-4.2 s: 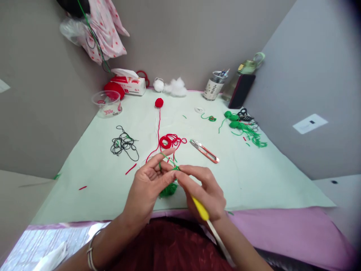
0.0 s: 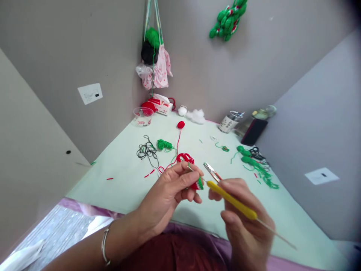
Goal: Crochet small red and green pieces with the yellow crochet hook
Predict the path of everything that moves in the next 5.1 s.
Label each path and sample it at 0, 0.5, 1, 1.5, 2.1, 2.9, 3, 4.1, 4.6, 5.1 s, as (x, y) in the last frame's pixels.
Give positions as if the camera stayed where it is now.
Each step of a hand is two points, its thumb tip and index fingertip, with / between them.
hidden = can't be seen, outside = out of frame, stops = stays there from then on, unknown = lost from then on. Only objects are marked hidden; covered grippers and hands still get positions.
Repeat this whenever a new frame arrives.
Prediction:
yellow crochet hook: (231, 200) (227, 197) (227, 201) (234, 190) (244, 202) (235, 202) (239, 197) (245, 189) (238, 181) (254, 211)
small red and green crochet piece: (197, 184) (190, 179) (194, 179) (201, 181) (201, 186) (204, 184) (204, 186) (207, 193) (206, 197) (199, 185)
left hand: (205, 170)/(202, 174) (202, 180)/(194, 161) (207, 182)/(199, 161) (213, 188)/(206, 167) (211, 178)/(208, 167) (210, 176)/(202, 159) (213, 178)/(204, 161) (212, 188)/(210, 173) (213, 191)/(209, 173) (205, 177)/(200, 164)
right hand: (227, 207)/(226, 187) (203, 187)/(198, 182) (209, 185)/(201, 181) (209, 182)/(202, 179) (217, 187)/(211, 181) (217, 184)/(210, 180) (214, 184)/(208, 179) (220, 181)/(214, 178) (222, 171)/(215, 171) (226, 198)/(218, 196)

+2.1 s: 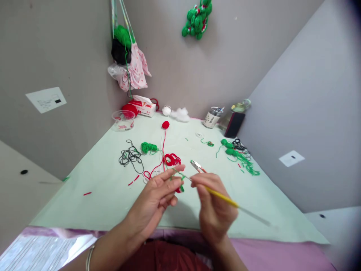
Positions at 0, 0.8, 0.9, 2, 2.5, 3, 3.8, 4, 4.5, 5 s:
yellow crochet hook: (220, 196) (211, 198) (215, 193) (220, 183) (215, 176) (229, 204) (217, 218) (219, 195) (219, 192) (218, 192)
small red and green crochet piece: (179, 187) (183, 184) (184, 186) (187, 193) (187, 197) (179, 185) (186, 182) (188, 184) (188, 186) (188, 189)
left hand: (188, 177)/(186, 165) (188, 175)/(181, 158) (190, 177)/(184, 160) (191, 187)/(190, 171) (192, 189)/(190, 171) (184, 177)/(180, 163) (186, 179)/(182, 168) (188, 183)/(185, 172) (191, 185)/(188, 176) (191, 186)/(189, 178)
right hand: (196, 185)/(188, 180) (195, 183)/(186, 180) (193, 182)/(184, 179) (199, 178)/(191, 177) (200, 168)/(194, 169) (204, 195)/(195, 195) (195, 194)/(191, 190) (200, 187)/(196, 185) stops

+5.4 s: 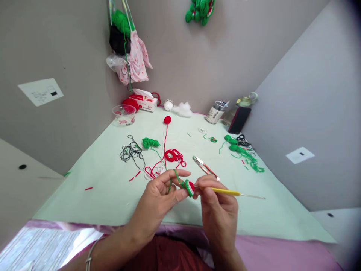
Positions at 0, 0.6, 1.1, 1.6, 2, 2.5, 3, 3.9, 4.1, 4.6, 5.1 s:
yellow crochet hook: (223, 191) (217, 187) (217, 185) (226, 186) (224, 187) (169, 170) (145, 155) (147, 161) (152, 165) (188, 188) (218, 192)
small red and green crochet piece: (190, 188) (188, 188) (185, 187) (185, 187) (189, 185) (149, 166) (126, 153) (128, 158) (132, 160) (166, 180) (186, 188)
orange thread snips: (205, 168) (205, 168) (205, 168) (205, 168) (205, 168) (194, 162) (185, 157) (166, 168) (161, 166) (176, 167) (200, 169)
left hand: (194, 187)/(191, 175) (196, 193)/(188, 163) (190, 185)/(191, 168) (190, 186)/(196, 178) (185, 178)/(190, 169) (149, 158)/(149, 154) (126, 145)/(123, 138) (132, 144)/(125, 141) (136, 149)/(130, 143) (168, 169)/(167, 165) (187, 185)/(187, 175)
right hand: (204, 185)/(197, 185) (204, 183)/(198, 185) (205, 181)/(199, 184) (211, 183)/(203, 188) (203, 180)/(196, 181) (195, 172)/(193, 160) (191, 160)/(186, 159) (161, 174)/(162, 170) (152, 169)/(155, 171) (178, 195)/(180, 162) (201, 182)/(190, 179)

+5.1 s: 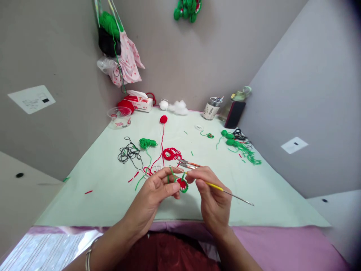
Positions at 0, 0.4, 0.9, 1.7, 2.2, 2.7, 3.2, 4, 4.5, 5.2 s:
yellow crochet hook: (212, 185) (202, 186) (201, 190) (208, 190) (202, 194) (208, 193) (206, 182) (209, 177) (217, 175) (211, 178)
small red and green crochet piece: (182, 184) (183, 178) (183, 183) (191, 194) (183, 189) (189, 205) (191, 192) (195, 189) (191, 176) (188, 176)
left hand: (183, 181)/(183, 172) (178, 172)/(179, 177) (183, 181)/(178, 178) (179, 174)/(174, 183) (189, 188)/(183, 188) (188, 194)/(180, 198) (181, 173)/(176, 179) (165, 166)/(167, 168) (174, 178)/(180, 176) (185, 178)/(188, 176)
right hand: (196, 178)/(185, 175) (186, 181)/(189, 178) (183, 186)/(185, 184) (192, 192)/(196, 192) (185, 191)/(188, 195) (194, 201)/(198, 198) (196, 188)/(199, 188) (198, 183)/(200, 182) (198, 171)/(195, 170) (186, 173)/(186, 174)

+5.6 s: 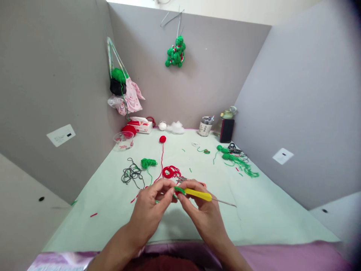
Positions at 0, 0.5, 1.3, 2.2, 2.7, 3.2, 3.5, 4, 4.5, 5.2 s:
yellow crochet hook: (198, 194) (199, 198) (198, 204) (205, 203) (204, 203) (199, 209) (200, 212) (199, 229) (205, 239) (206, 230)
small red and green crochet piece: (178, 193) (177, 196) (179, 197) (180, 201) (180, 197) (177, 197) (178, 200) (174, 194) stops
left hand: (175, 189)/(178, 191) (174, 190)/(178, 194) (176, 192)/(177, 196) (130, 166)/(140, 166) (180, 197)/(184, 187) (180, 195)/(179, 178) (180, 195)/(179, 179) (175, 194)/(172, 179) (170, 195)/(172, 184) (167, 198)/(179, 190)
right hand: (177, 193)/(177, 191) (178, 194)/(177, 193) (179, 195)/(178, 197) (183, 200)/(187, 200) (183, 197)/(185, 197) (182, 202)/(180, 199) (184, 203)/(178, 195) (187, 211)/(177, 200) (188, 218)/(177, 212) (187, 211)/(177, 208)

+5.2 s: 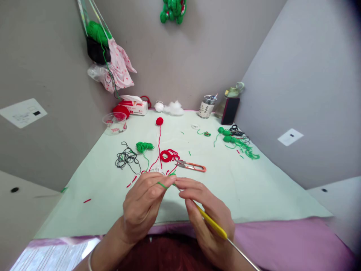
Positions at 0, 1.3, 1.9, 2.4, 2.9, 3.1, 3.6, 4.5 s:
yellow crochet hook: (211, 222) (207, 216) (215, 219) (217, 226) (219, 193) (213, 190) (216, 192) (218, 191)
small red and green crochet piece: (172, 178) (171, 186) (168, 179) (172, 183) (174, 186) (178, 189) (179, 190) (174, 194)
left hand: (165, 185)/(179, 178) (177, 184)/(175, 163) (170, 183)/(177, 169) (178, 183)/(178, 164) (177, 186)/(179, 170) (183, 189)/(183, 175) (182, 187)/(182, 173) (181, 187)/(183, 172)
right hand: (188, 200)/(177, 198) (186, 200)/(175, 193) (192, 203)/(180, 199) (194, 206)/(181, 200) (199, 189)/(192, 189) (199, 187)/(192, 186) (197, 186)/(189, 188) (202, 189)/(195, 188)

